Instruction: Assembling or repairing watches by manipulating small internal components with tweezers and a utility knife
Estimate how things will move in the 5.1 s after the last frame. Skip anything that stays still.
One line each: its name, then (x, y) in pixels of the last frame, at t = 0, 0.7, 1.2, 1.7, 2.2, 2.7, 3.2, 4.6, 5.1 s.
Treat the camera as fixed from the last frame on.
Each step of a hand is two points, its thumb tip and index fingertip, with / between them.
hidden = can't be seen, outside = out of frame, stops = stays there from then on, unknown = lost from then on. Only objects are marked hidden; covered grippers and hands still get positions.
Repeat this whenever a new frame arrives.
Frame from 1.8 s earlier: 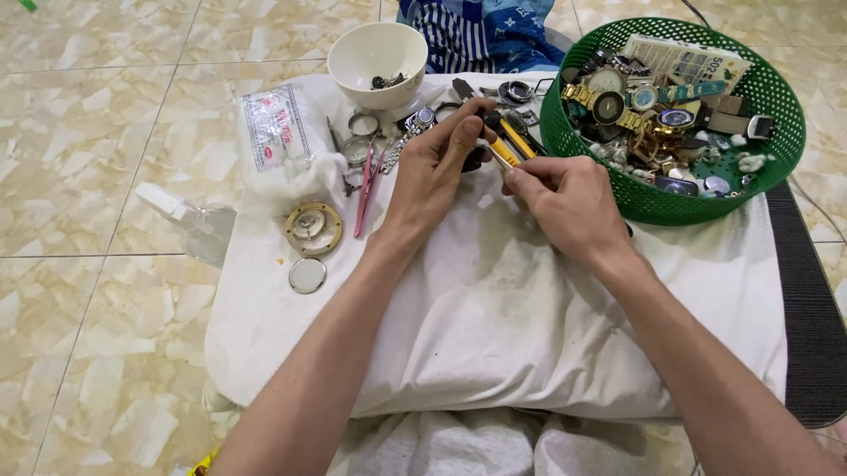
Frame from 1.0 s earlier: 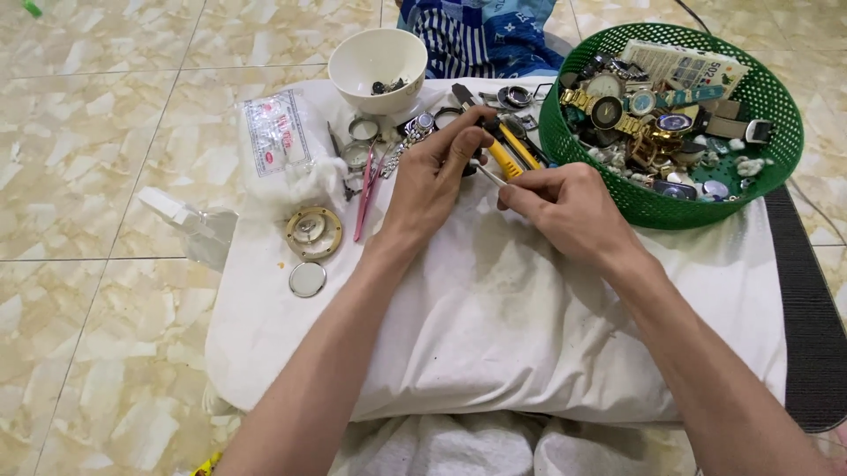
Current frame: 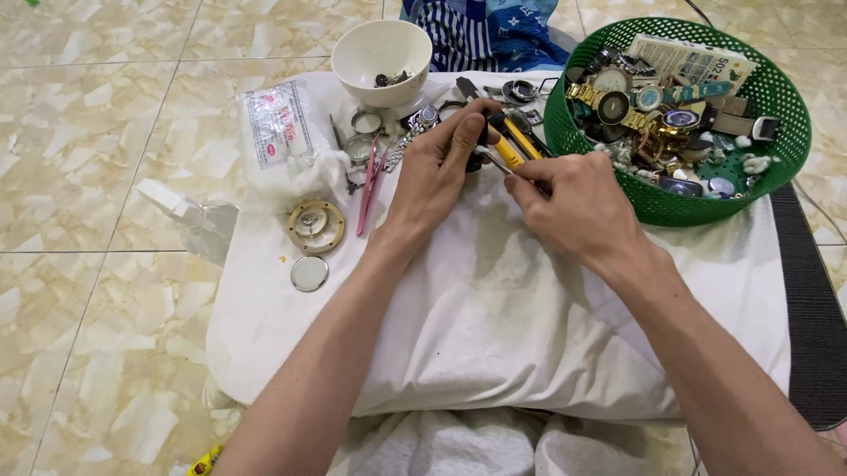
left hand: (477, 116)/(496, 102) (469, 105)/(492, 99) (472, 114)/(495, 95) (472, 119)/(493, 96) (484, 149)/(486, 83) (514, 165)/(508, 102) (487, 106)/(484, 142) (474, 128)/(496, 114) (473, 127)/(496, 111)
right hand: (520, 184)/(510, 179) (519, 184)/(509, 190) (508, 176)/(497, 199) (507, 189)/(503, 193) (505, 180)/(501, 176) (516, 170)/(499, 171) (514, 162)/(500, 165) (516, 187)/(507, 196) (524, 183)/(515, 189)

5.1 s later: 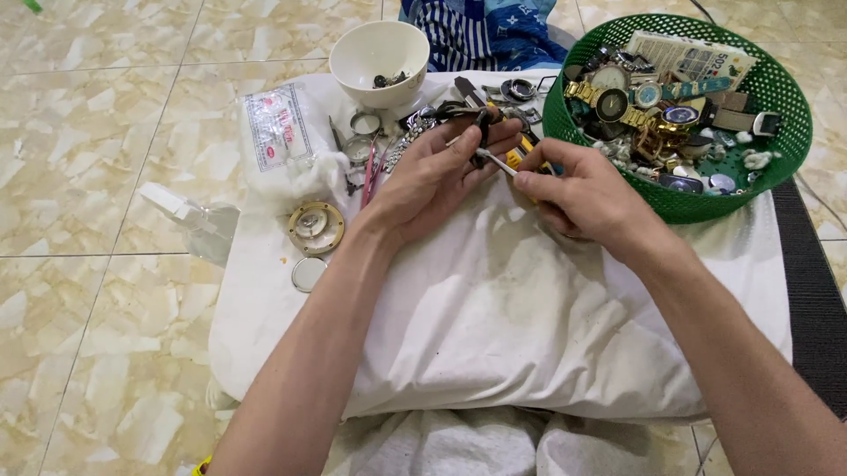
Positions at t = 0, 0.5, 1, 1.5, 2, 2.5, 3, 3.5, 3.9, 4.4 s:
black watch case with dark strap: (480, 135) (472, 138) (473, 135) (474, 136) (477, 139) (467, 149) (461, 150) (454, 154) (463, 156) (468, 160)
cotton-tipped metal tweezers: (507, 169) (497, 169) (496, 175) (494, 174) (505, 166) (499, 172) (482, 191) (477, 194) (480, 184) (484, 177)
left hand: (471, 127)/(494, 111) (467, 130)/(479, 114) (472, 132)/(487, 111) (466, 124)/(486, 103) (472, 130)/(490, 106) (453, 106)/(495, 126) (444, 101)/(475, 138) (421, 91)/(459, 130) (421, 95)/(472, 128) (445, 105)/(489, 114)
right hand: (523, 182)/(514, 188) (506, 176)/(509, 171) (506, 182)/(504, 181) (510, 180)/(497, 180) (511, 174)/(515, 174) (505, 180)/(513, 182) (492, 194)/(491, 204) (487, 201)/(481, 205) (485, 190)/(483, 188) (492, 182)/(488, 176)

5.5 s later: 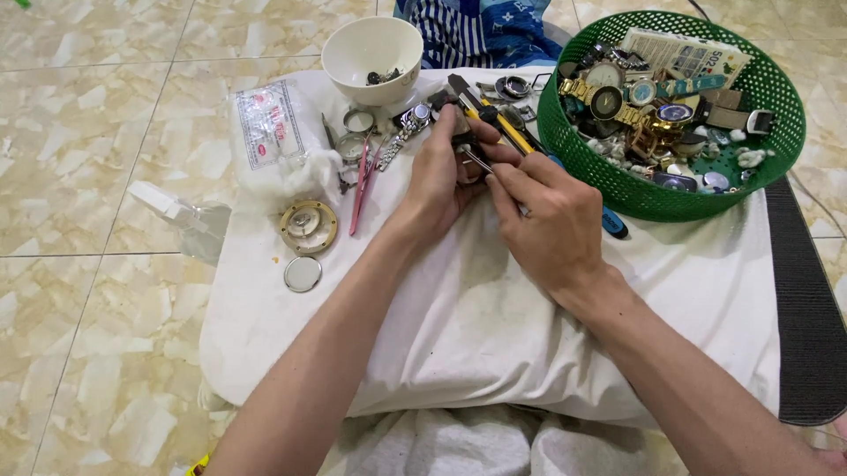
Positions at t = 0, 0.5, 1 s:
right hand: (488, 169)/(487, 172) (506, 161)/(502, 157) (503, 159)/(499, 155)

